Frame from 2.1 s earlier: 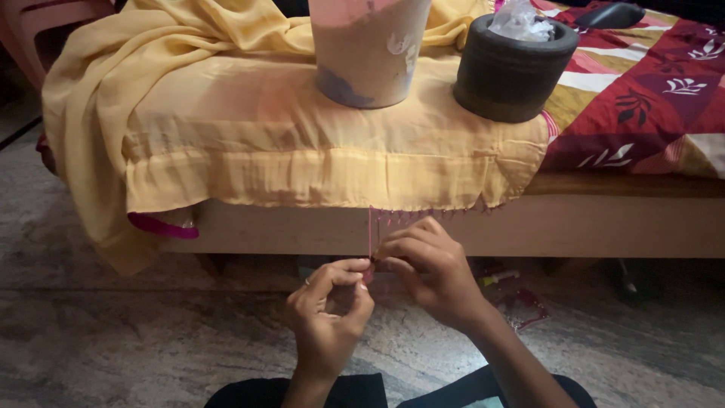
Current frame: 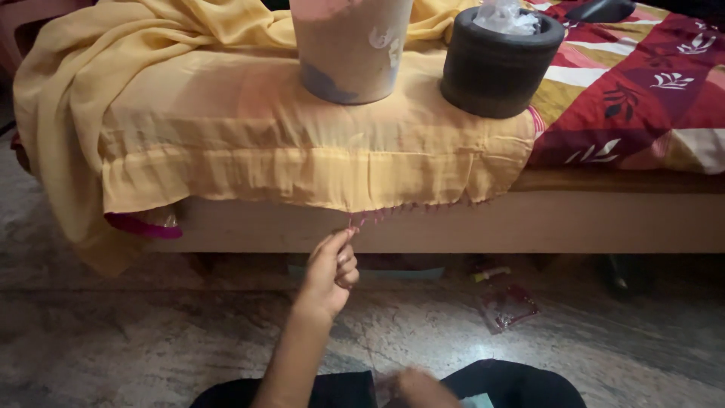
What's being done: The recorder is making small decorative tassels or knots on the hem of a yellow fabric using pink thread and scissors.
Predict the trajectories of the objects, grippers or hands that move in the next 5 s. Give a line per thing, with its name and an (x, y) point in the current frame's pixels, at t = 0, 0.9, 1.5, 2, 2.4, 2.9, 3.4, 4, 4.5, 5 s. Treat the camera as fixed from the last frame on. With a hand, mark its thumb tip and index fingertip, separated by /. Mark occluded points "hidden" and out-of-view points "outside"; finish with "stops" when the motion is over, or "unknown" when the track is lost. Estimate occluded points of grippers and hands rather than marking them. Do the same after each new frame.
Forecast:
pink thread with needle: (356, 230) (359, 237) (363, 217) (371, 217) (363, 213) (361, 225) (345, 235) (354, 224) (370, 229) (364, 224)
left hand: (346, 233)/(350, 235) (354, 241)/(355, 245) (353, 201)/(367, 215) (365, 219)/(365, 215) (359, 214)/(361, 215) (352, 225)/(351, 214) (337, 239)/(333, 242) (349, 212)/(359, 232) (363, 228)/(363, 224) (361, 222)/(359, 218)
right hand: outside/(381, 403) (368, 240)/(370, 233) (366, 239)/(359, 222) (379, 213)/(377, 216) (370, 211)/(376, 203) (367, 231)/(366, 228) (372, 233)/(363, 238) (374, 248)/(364, 233) (375, 222)/(373, 227) (373, 232)/(373, 222)

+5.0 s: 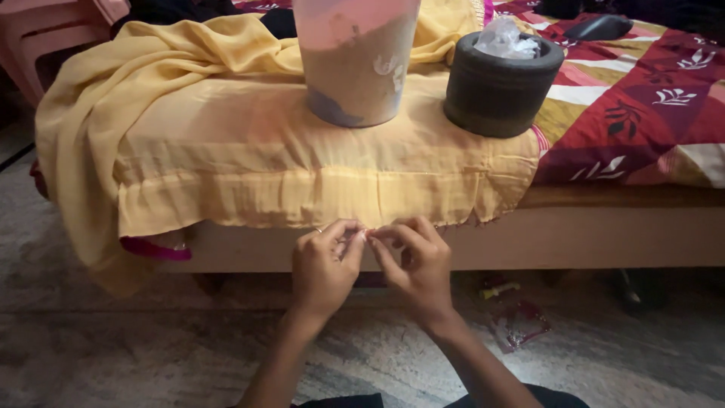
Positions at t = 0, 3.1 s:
pink thread with needle: (366, 233) (349, 241)
left hand: (363, 232)/(361, 228) (344, 241)/(348, 241)
right hand: (375, 242)/(374, 231) (500, 407)/(493, 402)

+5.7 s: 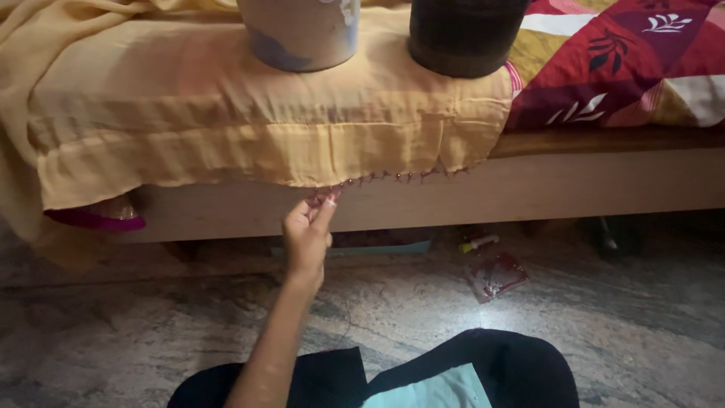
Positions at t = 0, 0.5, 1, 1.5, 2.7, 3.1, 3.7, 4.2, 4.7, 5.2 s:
pink thread with needle: (323, 202) (407, 256) (385, 317) (423, 330) (404, 320) (396, 316) (394, 324) (391, 311) (391, 326) (393, 323)
left hand: (330, 199)/(333, 202) (406, 249)/(409, 248) (295, 227)/(298, 222) (321, 310)/(321, 308) (391, 302)/(395, 301) (386, 306)/(397, 309) (377, 299)/(388, 299) (377, 298)/(387, 299) (387, 304)/(392, 299) (384, 298)/(382, 295)

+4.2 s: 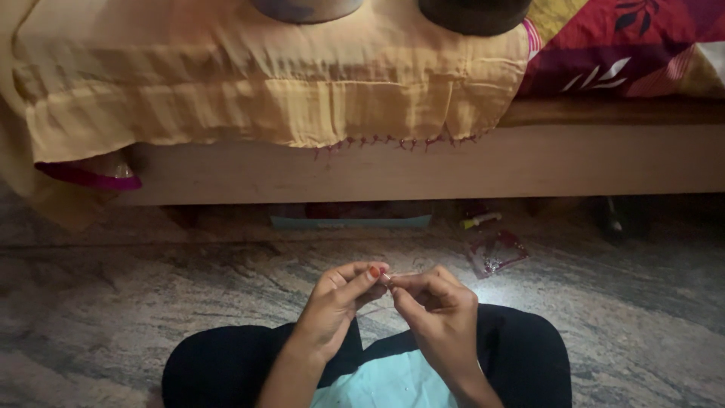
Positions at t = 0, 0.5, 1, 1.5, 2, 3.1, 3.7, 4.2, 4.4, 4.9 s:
pink thread with needle: (386, 283) (386, 299) (388, 296) (372, 213) (335, 200) (321, 193) stops
left hand: (372, 270)/(382, 271) (382, 276)/(388, 272) (380, 270)/(378, 267) (338, 212)/(342, 213) (317, 157)/(312, 167) (311, 163)/(296, 186) (308, 164)/(301, 185) (308, 167)/(309, 185) (308, 166)/(307, 183) (307, 170)/(311, 175)
right hand: (396, 291)/(392, 282) (394, 284)/(393, 277) (390, 271)/(384, 263) (433, 190)/(433, 187) (358, 194)/(357, 185) (332, 188)/(332, 180) (328, 184)/(329, 178) (328, 183)/(331, 180) (328, 180)/(339, 179) (338, 180)/(339, 171)

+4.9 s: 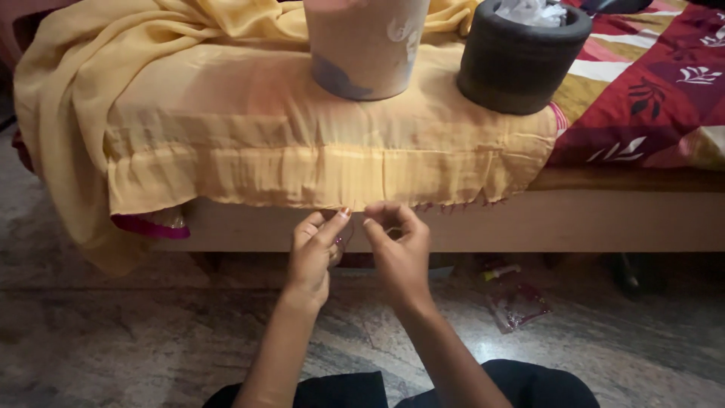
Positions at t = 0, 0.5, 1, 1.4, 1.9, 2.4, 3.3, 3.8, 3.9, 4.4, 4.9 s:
pink thread with needle: (349, 233) (345, 233) (345, 234) (345, 233) (349, 234) (348, 230) (358, 258) (368, 262) (374, 266) (392, 288) (393, 286)
left hand: (341, 213)/(344, 217) (341, 210)/(344, 218) (339, 209)/(341, 218) (339, 208)/(341, 217) (344, 210)/(348, 220) (343, 209)/(347, 213) (344, 241)/(351, 238) (340, 234)/(344, 228) (340, 232)/(346, 226) (335, 220)/(339, 216) (342, 222)/(345, 218)
right hand: (369, 222)/(370, 215) (356, 225)/(353, 222) (353, 229)/(351, 229) (353, 229)/(352, 228) (359, 221)/(361, 216) (359, 209)/(363, 198) (376, 292)/(373, 292) (417, 351)/(413, 353) (431, 357)/(428, 358) (468, 386)/(468, 388) (459, 388)/(461, 385)

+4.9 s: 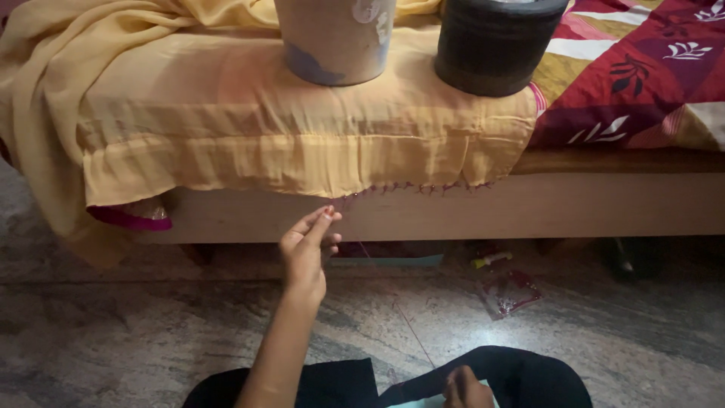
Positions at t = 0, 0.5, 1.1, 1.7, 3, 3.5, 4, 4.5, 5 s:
pink thread with needle: (383, 278) (359, 256) (337, 247) (337, 249) (339, 263) (334, 217) (337, 219) (350, 213) (337, 206)
left hand: (328, 214)/(331, 209) (323, 225)/(328, 221) (338, 268)/(332, 267) (336, 270)/(330, 270) (330, 258)/(332, 256) (328, 217)/(330, 217) (331, 220)/(336, 223) (328, 210)/(323, 216) (326, 202)/(337, 214)
right hand: (451, 378)/(453, 375) (425, 358)/(423, 352) (369, 240)/(361, 233) (353, 241)/(349, 236) (364, 383)/(358, 379) (368, 386)/(359, 379) (357, 229)/(356, 222) (354, 225)/(357, 217) (351, 215)/(347, 206)

